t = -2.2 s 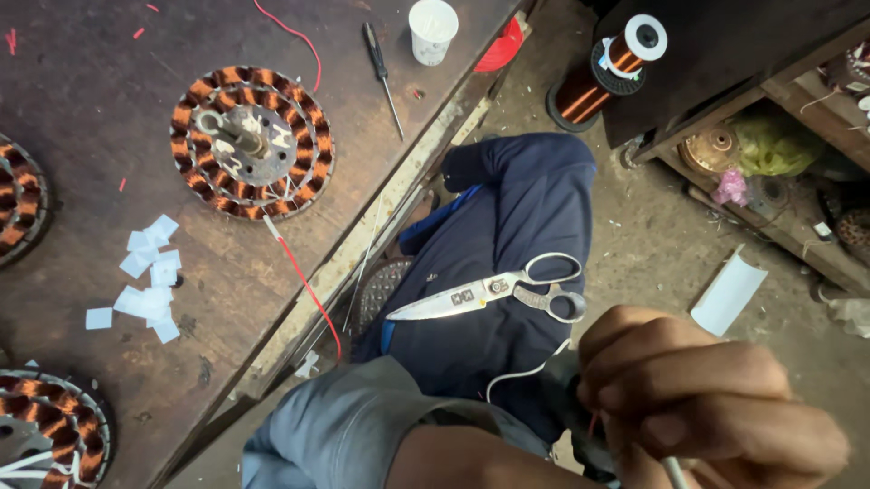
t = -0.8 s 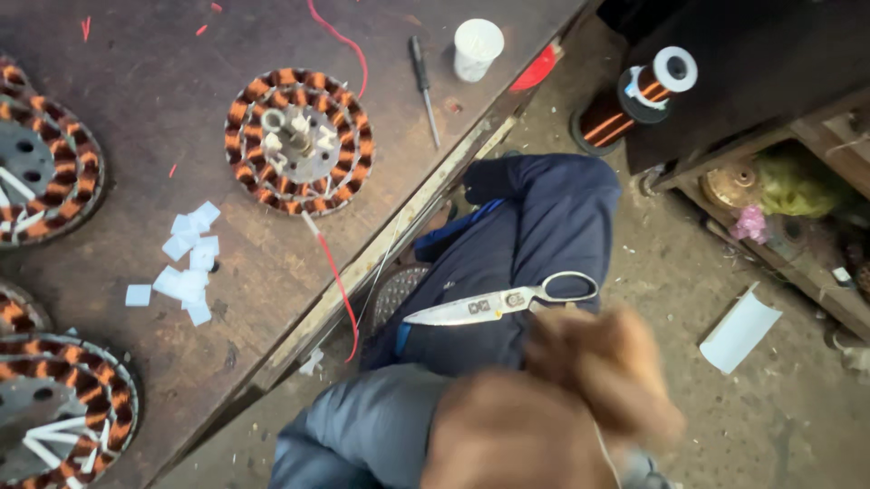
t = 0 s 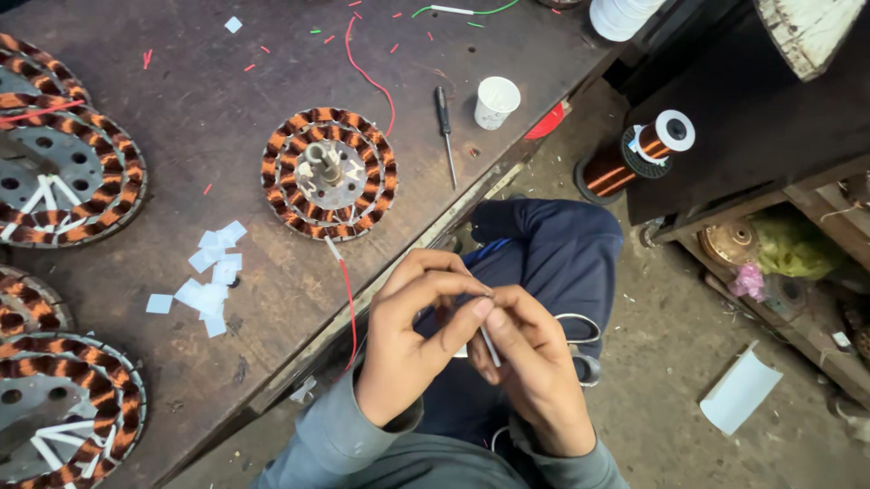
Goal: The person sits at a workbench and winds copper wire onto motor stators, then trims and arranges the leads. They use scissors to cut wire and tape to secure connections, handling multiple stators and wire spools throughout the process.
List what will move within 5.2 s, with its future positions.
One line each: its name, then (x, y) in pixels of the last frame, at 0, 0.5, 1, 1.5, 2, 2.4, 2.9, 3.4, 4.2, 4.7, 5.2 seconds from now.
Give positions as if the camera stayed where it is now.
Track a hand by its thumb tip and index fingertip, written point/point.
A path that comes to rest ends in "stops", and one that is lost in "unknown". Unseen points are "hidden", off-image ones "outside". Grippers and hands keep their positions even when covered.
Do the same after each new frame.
red lead wire with white sleeve: (489, 345) (481, 336) (497, 339) (492, 335) (476, 340) (495, 387) (419, 333) (414, 331) (402, 370) (411, 390) (443, 414)
left hand: (481, 305)/(479, 288) (476, 326)/(473, 306) (485, 335)/(482, 313) (483, 345)/(481, 319) (451, 350)/(436, 325) (248, 325)/(290, 318) (300, 292)/(264, 194) (370, 287)/(363, 205) (377, 304)/(345, 226) (395, 320)/(357, 239) (408, 337)/(386, 256)
right hand: (494, 313)/(475, 308) (486, 319)/(472, 323) (499, 333)/(497, 341) (500, 333)/(506, 317) (471, 346)/(487, 335) (472, 297)/(470, 301) (424, 329)/(424, 319) (379, 329)/(387, 311) (339, 385)/(363, 340) (347, 391)/(370, 356) (364, 401)/(389, 374)

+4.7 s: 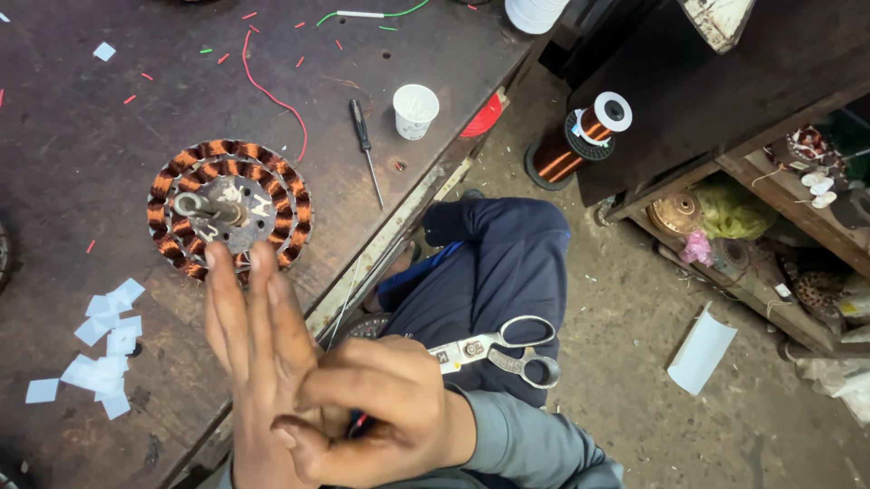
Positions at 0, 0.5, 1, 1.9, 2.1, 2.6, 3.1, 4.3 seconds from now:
red lead wire with white sleeve: (359, 424) (395, 443) (371, 257) (301, 307) (294, 308) (281, 313) (374, 340) hidden
left hand: (337, 351)/(278, 277) (351, 369)/(312, 292) (235, 262)/(216, 249) (243, 295)/(227, 281) (240, 297)/(222, 281) (249, 304)/(220, 283) (259, 287)/(230, 275) (233, 293)/(212, 286)
right hand: (290, 435)/(310, 395) (310, 442)/(332, 412) (371, 267)/(360, 250) (278, 281)/(290, 274) (270, 284)/(278, 275) (259, 302)/(256, 283) (278, 272)/(269, 255) (278, 269)/(279, 260)

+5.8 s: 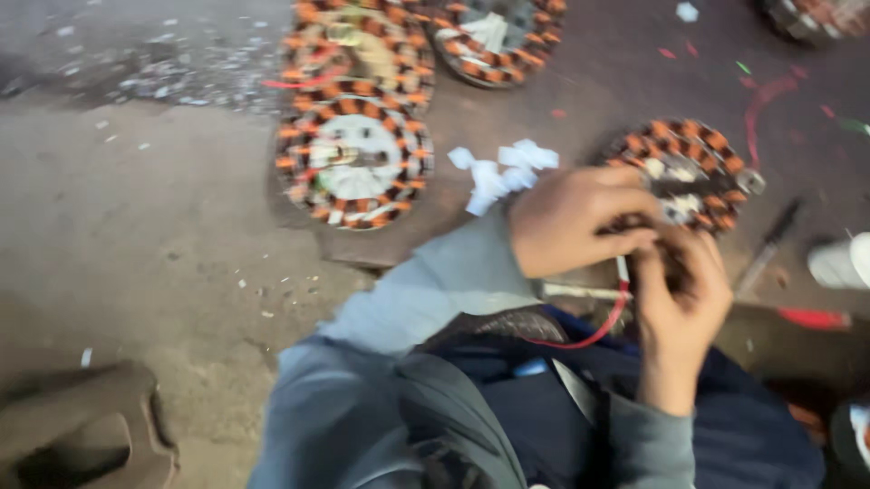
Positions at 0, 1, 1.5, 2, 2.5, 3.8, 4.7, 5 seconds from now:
left hand: (642, 239)/(648, 214) (638, 250)/(637, 225) (640, 246)/(641, 224) (642, 252)/(641, 230) (637, 247)/(635, 224) (655, 245)/(653, 220) (632, 251)/(636, 234) (645, 233)/(645, 218)

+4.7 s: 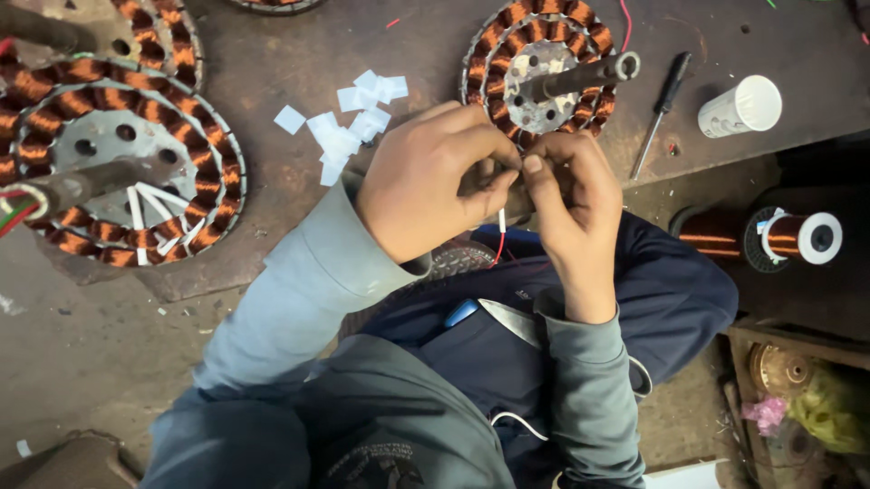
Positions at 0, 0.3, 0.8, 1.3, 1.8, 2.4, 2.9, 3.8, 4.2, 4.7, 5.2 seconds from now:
large metal scissors: (519, 325) (519, 325) (519, 325) (519, 325) (519, 325) (519, 325) (572, 354) (535, 306) (525, 311) (519, 284) (547, 363)
red lead wire with white sleeve: (537, 204) (536, 197) (547, 225) (554, 245) (560, 245) (545, 204) (525, 204) (519, 193) (528, 195) (535, 194) (549, 201)
left hand: (508, 182)/(505, 162) (516, 157)/(509, 140) (517, 167)/(518, 145) (529, 178)/(526, 159) (524, 153)/(510, 150) (506, 172)/(506, 140) (493, 166)/(490, 145) (486, 150)/(478, 142) (483, 148)/(475, 138) (488, 154)/(479, 144) (499, 149)/(500, 127)
right hand: (532, 164)/(535, 160) (533, 166)/(535, 161) (530, 173)/(534, 166) (532, 177)/(537, 171) (561, 195)/(581, 158) (582, 438)/(605, 405) (610, 437)/(617, 381) (531, 427)/(531, 371) (524, 408)/(527, 375) (490, 359)/(526, 351) (547, 438)/(585, 415)

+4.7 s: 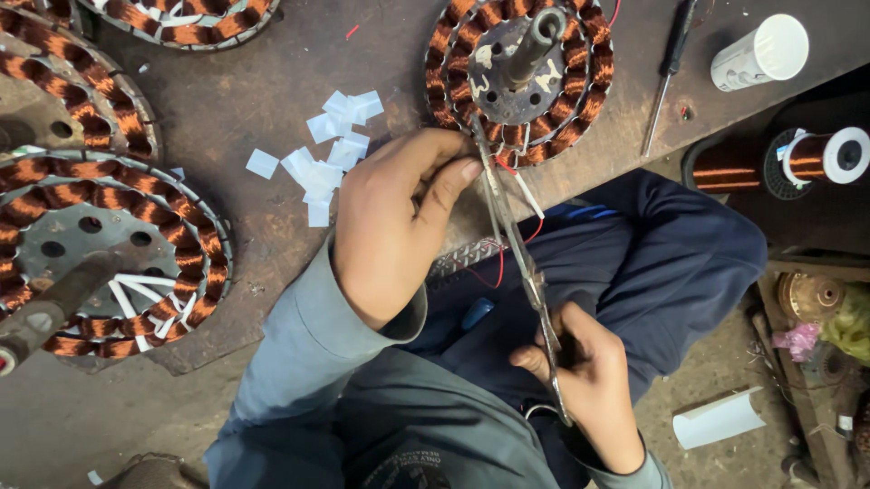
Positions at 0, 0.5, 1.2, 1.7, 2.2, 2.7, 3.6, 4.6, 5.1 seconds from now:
large metal scissors: (530, 278) (572, 349) (559, 430) stops
red lead wire with white sleeve: (533, 200) (549, 213) (608, 212) (586, 204) (584, 200) (582, 193) (582, 218) (573, 206) (580, 206)
left hand: (473, 164)/(461, 151) (482, 162)/(481, 134) (526, 180)/(513, 168) (509, 175)/(518, 158) (493, 185)/(533, 162) (494, 189)/(532, 167) (493, 193)/(545, 169) (481, 186)/(535, 164) (498, 179)/(539, 164)
right hand: (509, 361)/(547, 345) (579, 423)/(615, 396) (597, 334)/(635, 297) (570, 203)/(584, 187) (579, 207)/(585, 191) (579, 199)/(586, 180) (678, 320)/(761, 286) (700, 408)/(762, 394) (646, 307)/(696, 299)

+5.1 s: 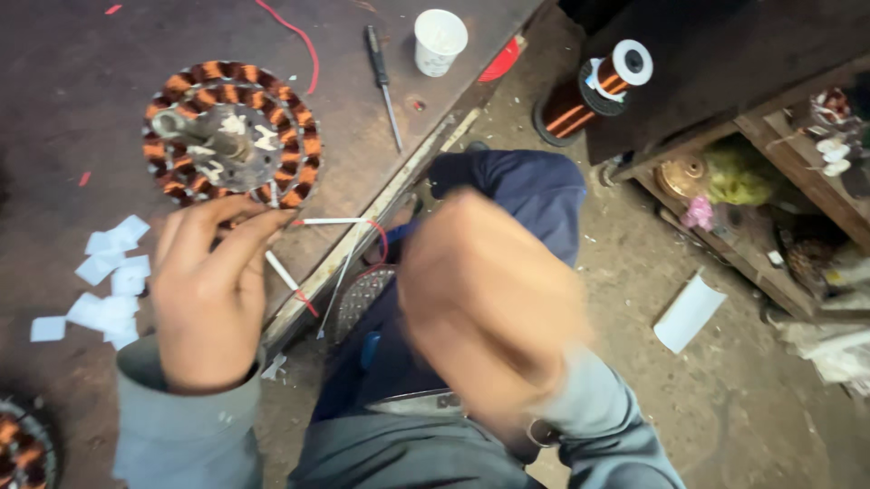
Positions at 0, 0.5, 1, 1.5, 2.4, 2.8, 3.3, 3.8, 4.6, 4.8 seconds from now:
red lead wire with white sleeve: (343, 221) (311, 221) (312, 226) (302, 228) (299, 231) (320, 227) (306, 227) (280, 225) (298, 229) (344, 205)
red lead wire with white sleeve: (298, 291) (298, 291) (298, 291) (298, 291) (298, 291) (298, 291) (298, 291) (298, 291) (325, 265) (351, 267)
left hand: (264, 240)/(279, 211) (260, 245)/(276, 211) (279, 244)/(269, 223) (275, 243)/(263, 221) (276, 238)/(257, 219) (255, 243)/(253, 218) (245, 234)/(233, 211) (237, 234)/(220, 201) (242, 238)/(237, 211) (252, 242)/(245, 219)
right hand: (361, 282)/(388, 253) (335, 234)/(324, 213) (346, 228)/(322, 215) (333, 229)/(309, 218) (324, 233)/(302, 221) (322, 231)/(332, 209) (321, 230)/(325, 219) (303, 229)/(306, 225) (357, 308)/(328, 293) (364, 270)/(389, 241)

